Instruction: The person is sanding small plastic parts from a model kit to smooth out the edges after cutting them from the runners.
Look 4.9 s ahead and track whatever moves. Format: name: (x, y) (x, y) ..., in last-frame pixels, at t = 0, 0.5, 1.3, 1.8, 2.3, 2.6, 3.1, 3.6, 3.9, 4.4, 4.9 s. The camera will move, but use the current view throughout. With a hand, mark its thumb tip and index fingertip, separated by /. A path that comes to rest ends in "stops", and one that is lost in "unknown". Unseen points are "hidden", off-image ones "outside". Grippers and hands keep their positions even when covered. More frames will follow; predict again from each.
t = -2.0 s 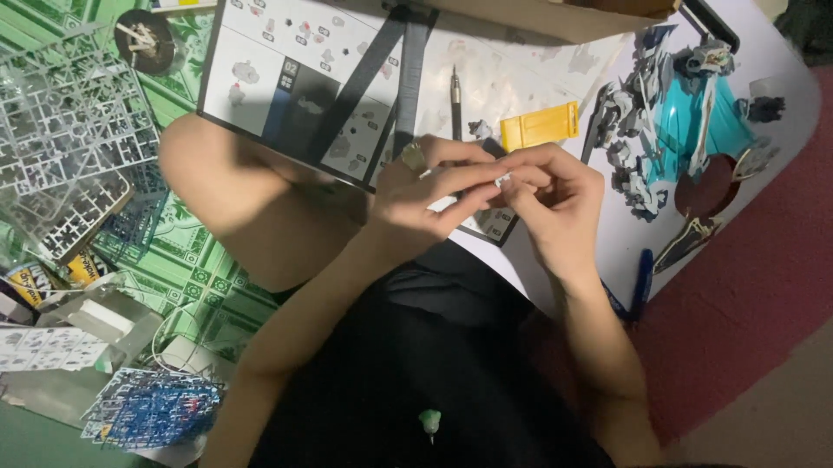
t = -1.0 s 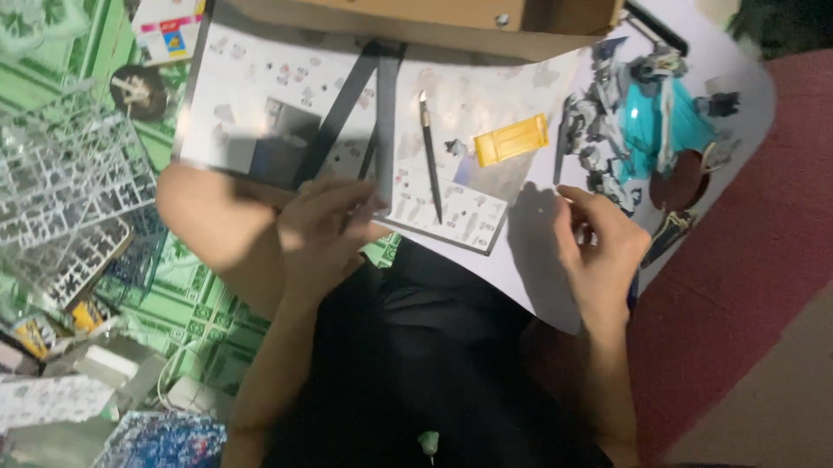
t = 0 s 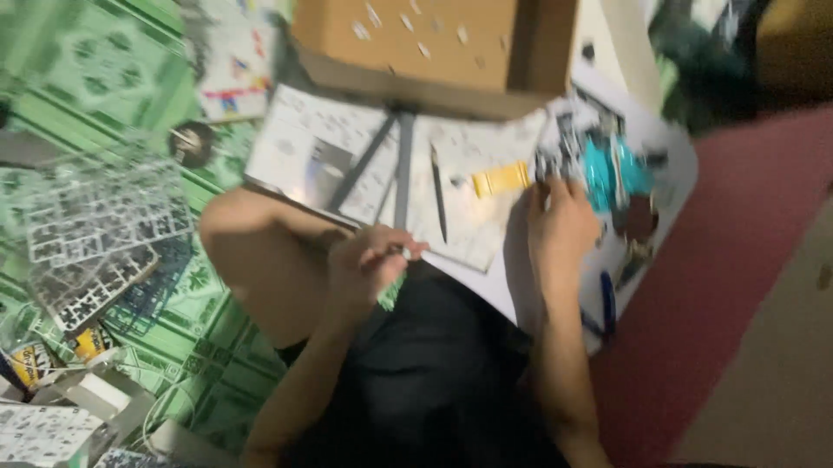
small white and gold model part: (405, 252) (395, 229) (420, 286) (417, 287) (419, 286) (423, 288) (426, 294) (431, 300) stops
black tweezers: (539, 175) (559, 213) (473, 302) (462, 302) (468, 291) (471, 289) (462, 292) (464, 299) stops
left hand: (404, 255)/(409, 232) (395, 251)/(396, 218) (423, 305)/(415, 277) (417, 309)/(407, 276) (408, 294)/(413, 270) (414, 292)/(414, 275) (417, 298)/(417, 283) (421, 302)/(421, 289) stops
right hand: (537, 184)/(543, 187) (547, 210)/(554, 192) (484, 303)/(472, 281) (473, 301)/(471, 269) (469, 287)/(469, 264) (471, 283)/(471, 262) (474, 285)/(471, 266) (479, 289)/(476, 270) (482, 290)/(475, 272) (481, 293)/(477, 276) (480, 286)/(474, 275)

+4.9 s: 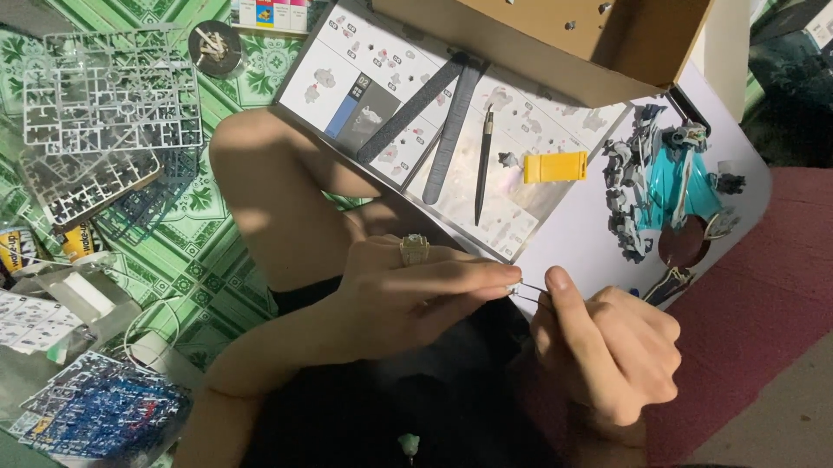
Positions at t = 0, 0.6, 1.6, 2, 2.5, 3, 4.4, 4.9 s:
small white and gold model part: (513, 289) (518, 289) (515, 283) (519, 283) (509, 285) hidden (512, 223) (513, 236)
black tweezers: (544, 300) (541, 300) (582, 315) (574, 313) (549, 301) hidden (541, 253) (543, 274)
left hand: (495, 293)/(511, 278) (494, 293)/(513, 280) (499, 294)/(512, 281) (498, 295)/(517, 279) (490, 299)/(503, 275) (459, 275)/(488, 247) (507, 232)/(509, 218) (498, 244)/(489, 233)
right hand: (553, 283)/(556, 271) (541, 296)/(549, 273) (541, 298)/(568, 295) (521, 287)/(550, 281) (498, 286)/(527, 279) (493, 219)/(508, 204) (517, 221)/(530, 225) (510, 231)/(533, 234)

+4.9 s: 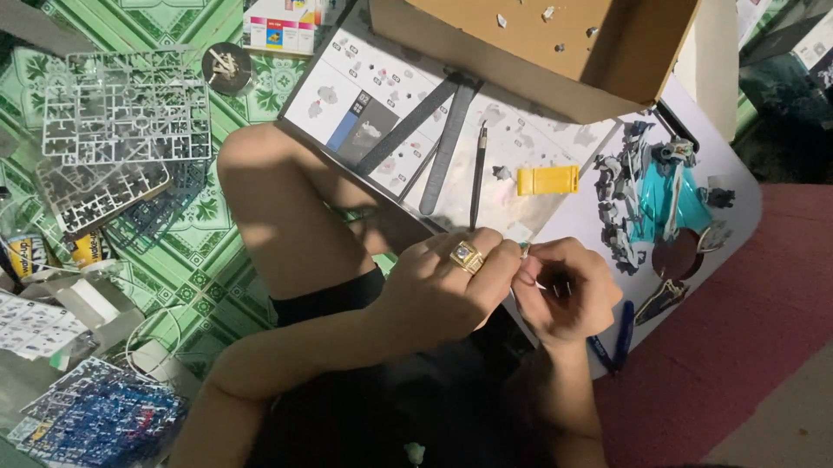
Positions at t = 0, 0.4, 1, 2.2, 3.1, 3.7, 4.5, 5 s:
small white and gold model part: (525, 250) (522, 246) (516, 242) (516, 277) (507, 275) (510, 266) (527, 211) (453, 205)
black tweezers: (553, 285) (547, 270) (543, 264) (563, 268) (563, 271) (573, 264) (616, 214) (565, 196)
left hand: (512, 256)/(503, 247) (521, 257)/(501, 253) (512, 246)/(490, 256) (501, 271)/(513, 262) (499, 264)/(515, 255) (513, 253)/(519, 252) (510, 208)/(513, 196) (453, 202)/(447, 192)
right hand: (522, 246)/(543, 249) (514, 236)/(533, 245) (508, 244)/(531, 245) (508, 273)/(520, 269) (505, 269)/(516, 268) (506, 262)/(521, 268) (566, 214)/(558, 216) (554, 225)/(556, 202)

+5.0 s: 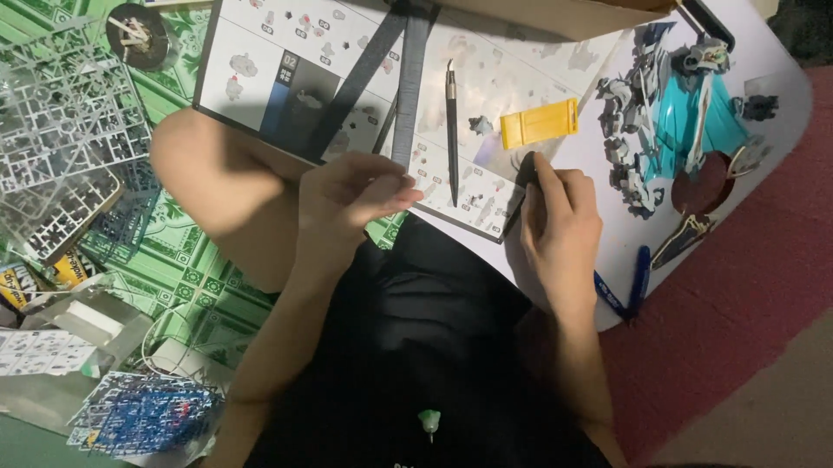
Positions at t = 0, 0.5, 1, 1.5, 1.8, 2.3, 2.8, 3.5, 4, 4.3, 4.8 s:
small white and gold model part: (410, 185) (418, 226) (392, 262) (428, 293) (420, 311) (450, 310) (466, 316) (461, 318) (461, 331) (459, 343) (457, 346)
black tweezers: (530, 169) (530, 202) stops
black hobby knife: (452, 134) (463, 120) (486, 127) (579, 314) (587, 333) (571, 359) (564, 375) (556, 351) stops
left hand: (406, 183)/(402, 168) (400, 226)/(415, 212) (377, 268)/(400, 253) (412, 304)/(424, 284) (413, 312)/(416, 299) (436, 313)/(445, 294) (450, 315)/(454, 298) (452, 304)/(443, 299) (455, 326)/(455, 317) (450, 330)/(454, 325) (448, 333)/(445, 332)
right hand: (537, 186)/(536, 158) (469, 134)/(479, 123) (492, 130)/(493, 118) (565, 313)/(582, 276) (566, 329)/(541, 280) (526, 329)/(529, 300) (509, 333)/(524, 307) (518, 319)/(532, 294) (527, 328)/(538, 300) (533, 329)/(538, 299) (535, 331)/(536, 301)

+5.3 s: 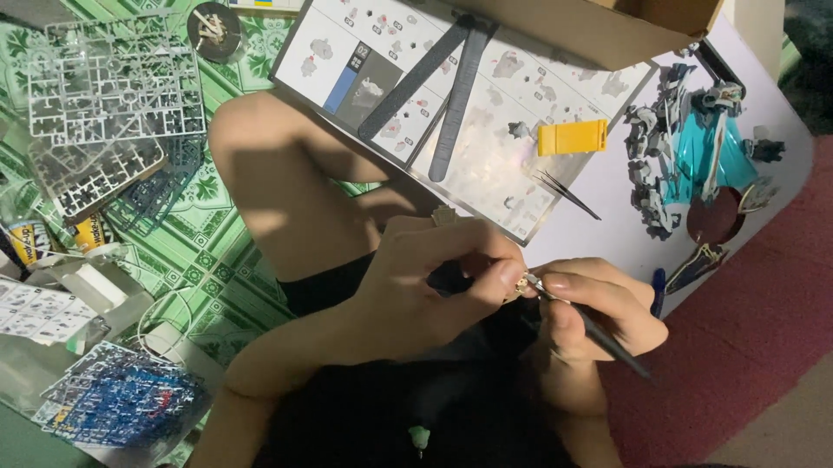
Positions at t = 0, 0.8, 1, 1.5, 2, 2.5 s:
small white and gold model part: (521, 285) (523, 291) (528, 287) (530, 297) (528, 303) (522, 301)
black hobby knife: (591, 328) (590, 335) (584, 335) (602, 345) (622, 338) (603, 337)
left hand: (510, 276)/(512, 279) (513, 281)/(514, 283) (514, 283)/(515, 284) (519, 291)/(520, 288) (516, 298)/(517, 298) (515, 295)/(514, 290)
right hand: (554, 303)/(560, 281) (560, 307)/(564, 284) (558, 308)/(561, 286) (590, 327)/(577, 288) (581, 318)/(579, 293) (551, 315)/(568, 289)

